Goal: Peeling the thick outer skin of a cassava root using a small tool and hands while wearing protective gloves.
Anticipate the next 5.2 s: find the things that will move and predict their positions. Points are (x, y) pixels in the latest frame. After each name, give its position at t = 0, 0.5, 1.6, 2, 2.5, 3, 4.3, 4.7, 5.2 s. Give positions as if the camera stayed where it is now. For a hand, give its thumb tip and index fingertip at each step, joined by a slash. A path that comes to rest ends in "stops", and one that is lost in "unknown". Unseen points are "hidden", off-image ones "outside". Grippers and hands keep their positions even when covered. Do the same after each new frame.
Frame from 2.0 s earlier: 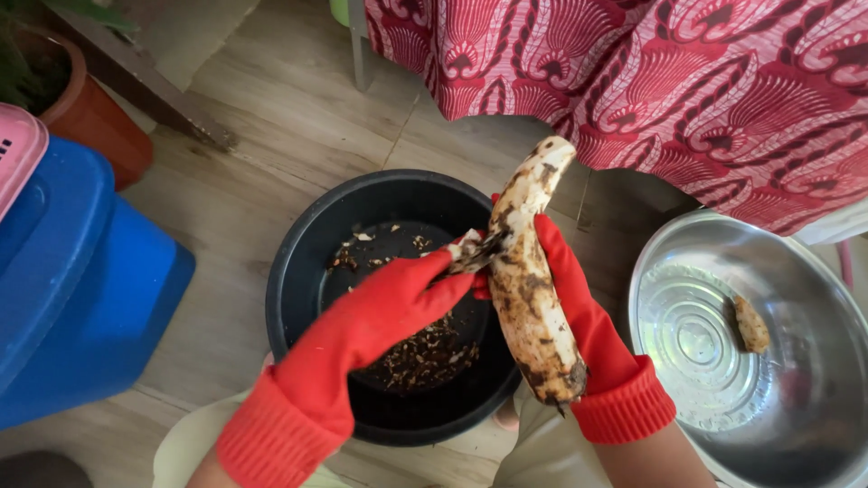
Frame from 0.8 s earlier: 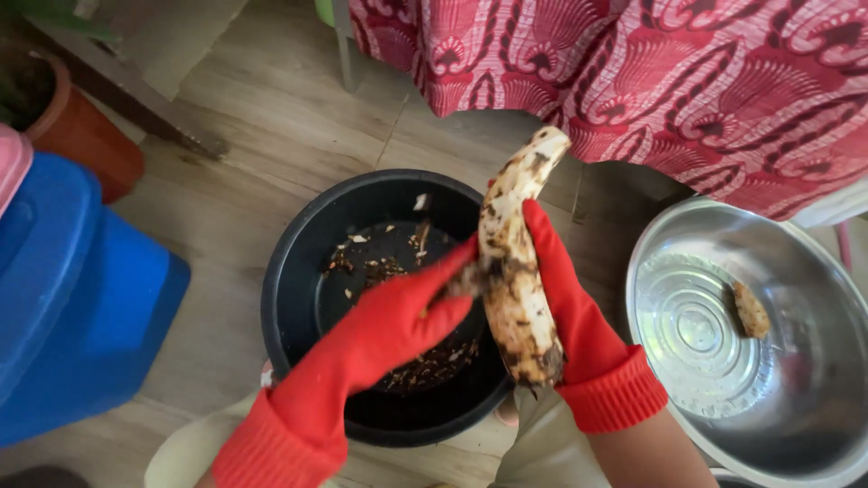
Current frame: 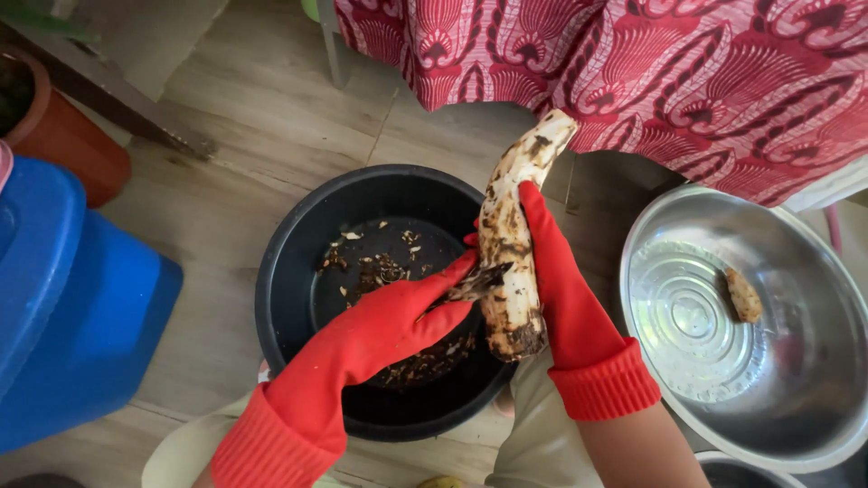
long partly peeled cassava root: (509, 239) (500, 237) (493, 238) (488, 245) (487, 244) (477, 241) (487, 266) (494, 264) (497, 265)
small yellow-handled knife: (469, 286) (471, 247) (457, 275) (460, 283) (462, 293) (456, 246) (466, 245) (459, 283) (453, 282)
left hand: (462, 308)/(473, 260) (477, 263)/(474, 226) (453, 298)/(461, 254) (451, 300)/(460, 253) (455, 312)/(461, 266) (462, 268)/(450, 229) (468, 275)/(458, 227) (452, 309)/(459, 259) (444, 305)/(453, 255)
right hand: (538, 181)/(487, 216) (530, 175)/(484, 201) (501, 188)/(509, 189) (487, 190)/(497, 191) (477, 194)/(495, 187) (492, 190)/(483, 205) (499, 221)/(459, 222) (534, 198)/(468, 222) (526, 201)/(478, 222)

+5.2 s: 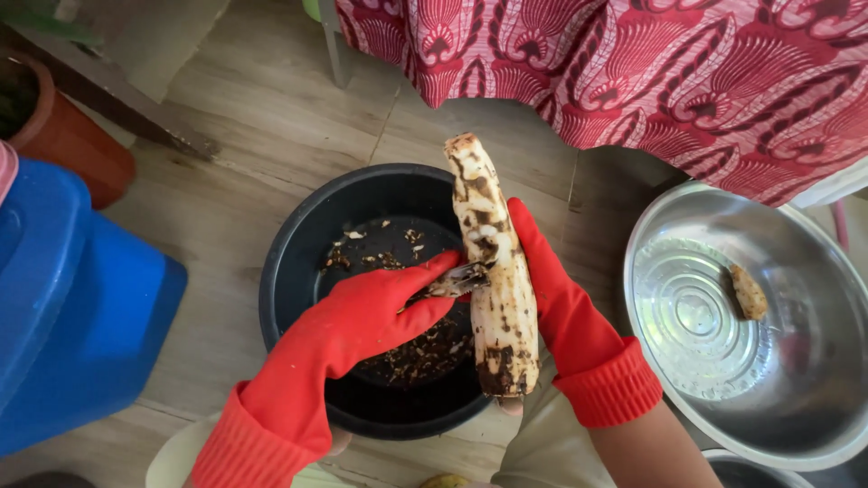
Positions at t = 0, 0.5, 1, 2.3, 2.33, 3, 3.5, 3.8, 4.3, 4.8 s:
small yellow-handled knife: (454, 282) (462, 266) (455, 263) (438, 269) (438, 271) (442, 260) (451, 256) (454, 248) (449, 273) (446, 244)
left hand: (446, 304)/(454, 256) (455, 275)/(459, 251) (447, 286)/(445, 241) (429, 282)/(431, 249) (428, 282)/(431, 250) (432, 284)/(436, 245) (438, 277)/(441, 234) (460, 263)/(464, 234) (438, 293)/(445, 249) (448, 257)/(457, 256)
right hand: (526, 203)/(479, 224) (532, 199)/(476, 221) (532, 206)/(477, 224) (527, 214)/(471, 233) (526, 216)/(470, 234) (527, 213)/(470, 237) (526, 207)/(468, 240) (512, 208)/(454, 232) (522, 209)/(471, 222) (516, 207)/(457, 236)

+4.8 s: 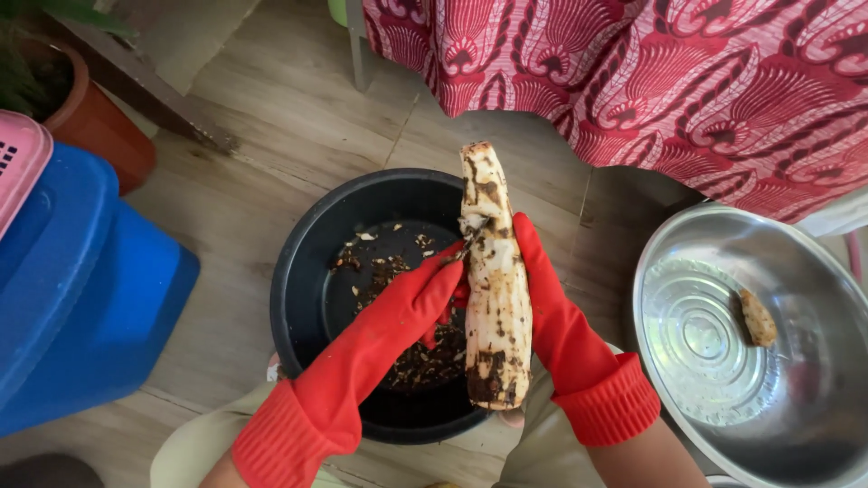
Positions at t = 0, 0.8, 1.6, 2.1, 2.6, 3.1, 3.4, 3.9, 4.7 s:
long partly peeled cassava root: (496, 274) (501, 281) (497, 281) (499, 277) (487, 288) (485, 296) (480, 302) (487, 308) (467, 317)
small yellow-handled knife: (461, 252) (465, 246) (455, 257) (460, 240) (463, 246) (467, 231) (468, 231) (464, 243) (439, 201)
left hand: (464, 266)/(471, 264) (466, 266)/(469, 230) (445, 274)/(452, 243) (456, 264)/(456, 221) (460, 271)/(452, 224) (472, 251)/(456, 209) (473, 251)/(458, 211) (467, 261)/(456, 219) (447, 223)/(435, 184)
right hand: (532, 217)/(471, 245) (529, 226)/(472, 269) (531, 223)/(468, 258) (528, 223)/(473, 260) (501, 245)/(477, 250) (477, 257)/(490, 238) (474, 259)/(492, 242) (499, 271)/(476, 277) (483, 276)/(449, 298)

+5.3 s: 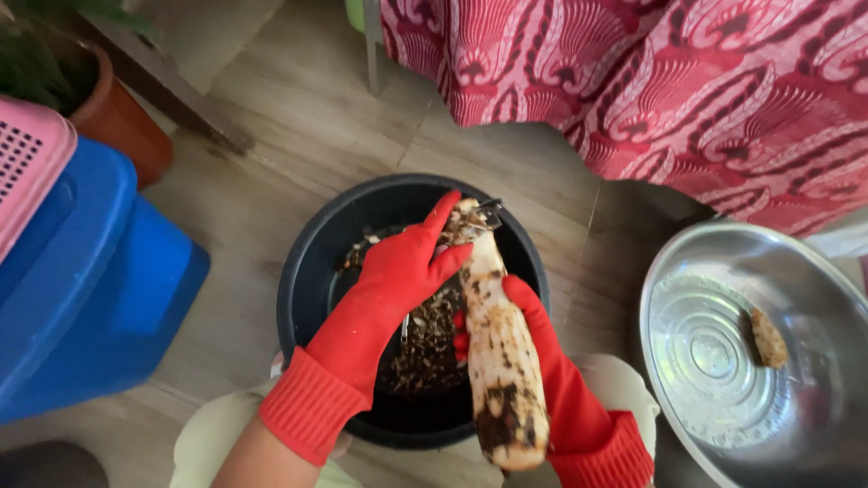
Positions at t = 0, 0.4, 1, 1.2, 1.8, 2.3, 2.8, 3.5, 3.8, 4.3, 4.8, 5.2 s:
long partly peeled cassava root: (495, 328) (500, 336) (521, 321) (520, 330) (532, 334) (539, 333) (537, 331) (517, 314) (515, 305) stops
small yellow-handled knife: (465, 224) (467, 239) (476, 257) (474, 230) (475, 251) (469, 251) (444, 216) (490, 307) (486, 323) (461, 301) (466, 305) (456, 279)
left hand: (466, 253)/(454, 197) (464, 268)/(454, 198) (473, 284)/(464, 221) (483, 257)/(474, 206) (474, 281)/(471, 220) (473, 278)/(481, 217) (449, 238)/(458, 217) (489, 335)/(479, 268) (481, 353)/(474, 286) (458, 327)/(451, 284) (466, 330)/(457, 292) (456, 294)/(470, 299)
right hand: (518, 285)/(472, 307) (519, 288)/(469, 315) (544, 273)/(481, 291) (547, 278)/(480, 297) (557, 281)/(483, 298) (560, 276)/(466, 281) (541, 268)/(538, 269) (532, 282)/(486, 264) (532, 273)/(479, 258) (536, 283)/(488, 302) (534, 286)/(490, 296) (531, 273)/(483, 291)

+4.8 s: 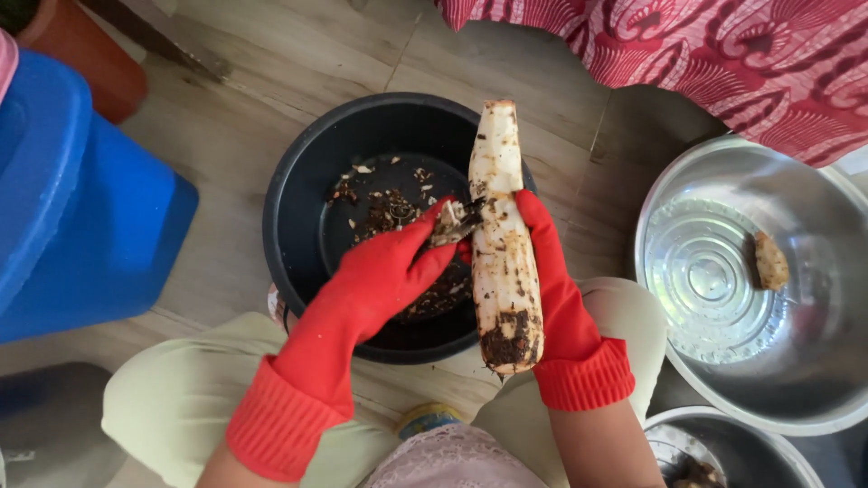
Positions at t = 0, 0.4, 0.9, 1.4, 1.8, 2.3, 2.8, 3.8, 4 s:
long partly peeled cassava root: (502, 236) (502, 229) (486, 227) (509, 252) (508, 247) (497, 247) (499, 248) (493, 264) (499, 264)
small yellow-handled knife: (452, 224) (442, 198) (438, 247) (483, 277) (496, 253) (476, 229) (483, 251) (455, 222) (470, 255)
left hand: (451, 249)/(443, 212) (441, 213)/(458, 221) (469, 259)/(463, 224) (485, 300)/(478, 250) (508, 272)/(485, 244) (482, 240)/(474, 206) (485, 272)/(474, 228) (466, 244)/(441, 207) (481, 282)/(470, 239)
right hand: (528, 205)/(480, 218) (524, 188)/(472, 211) (526, 218)/(485, 214) (563, 239)/(506, 232) (540, 233)/(515, 230) (528, 228)/(493, 228) (542, 228)/(493, 222) (528, 230)/(469, 247) (536, 239)/(482, 241)

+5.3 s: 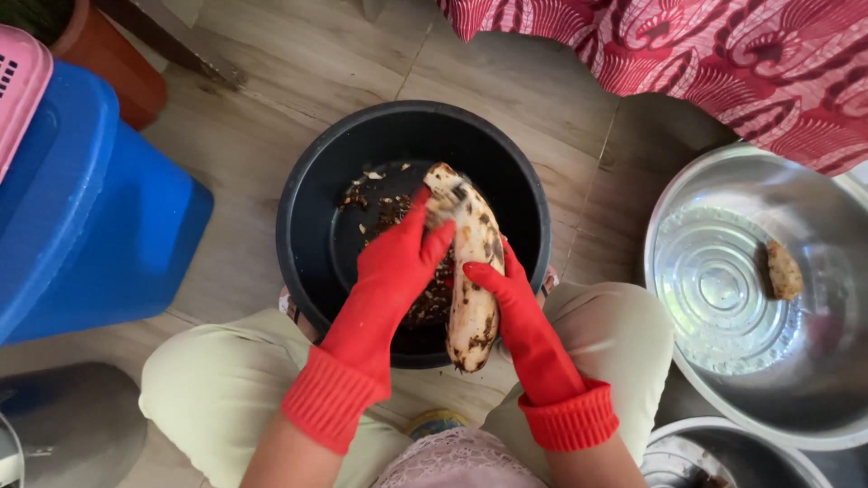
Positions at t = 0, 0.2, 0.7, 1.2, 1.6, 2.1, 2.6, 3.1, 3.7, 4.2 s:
long partly peeled cassava root: (477, 262) (479, 259) (469, 255) (464, 253) (465, 258) (467, 267) (460, 276) (463, 272) (472, 268) (471, 267)
small yellow-handled knife: (439, 210) (436, 216) (432, 220) (423, 199) (418, 197) (413, 183) (400, 185) (452, 252) (450, 260) (446, 267)
left hand: (451, 225)/(432, 193) (445, 230)/(437, 212) (443, 236)/(409, 182) (431, 214)/(420, 176) (425, 213)/(423, 178) (419, 208)/(414, 194) (404, 202)/(402, 198) (452, 275)/(450, 237) (447, 283)/(444, 250) (440, 287)/(442, 257)
right hand: (464, 271)/(484, 232) (465, 270)/(490, 230) (442, 296)/(474, 237) (441, 299)/(476, 233) (446, 307)/(473, 242) (451, 304)/(462, 250) (438, 303)/(452, 248) (459, 281)/(464, 244) (427, 294)/(474, 225) (428, 294)/(474, 223)

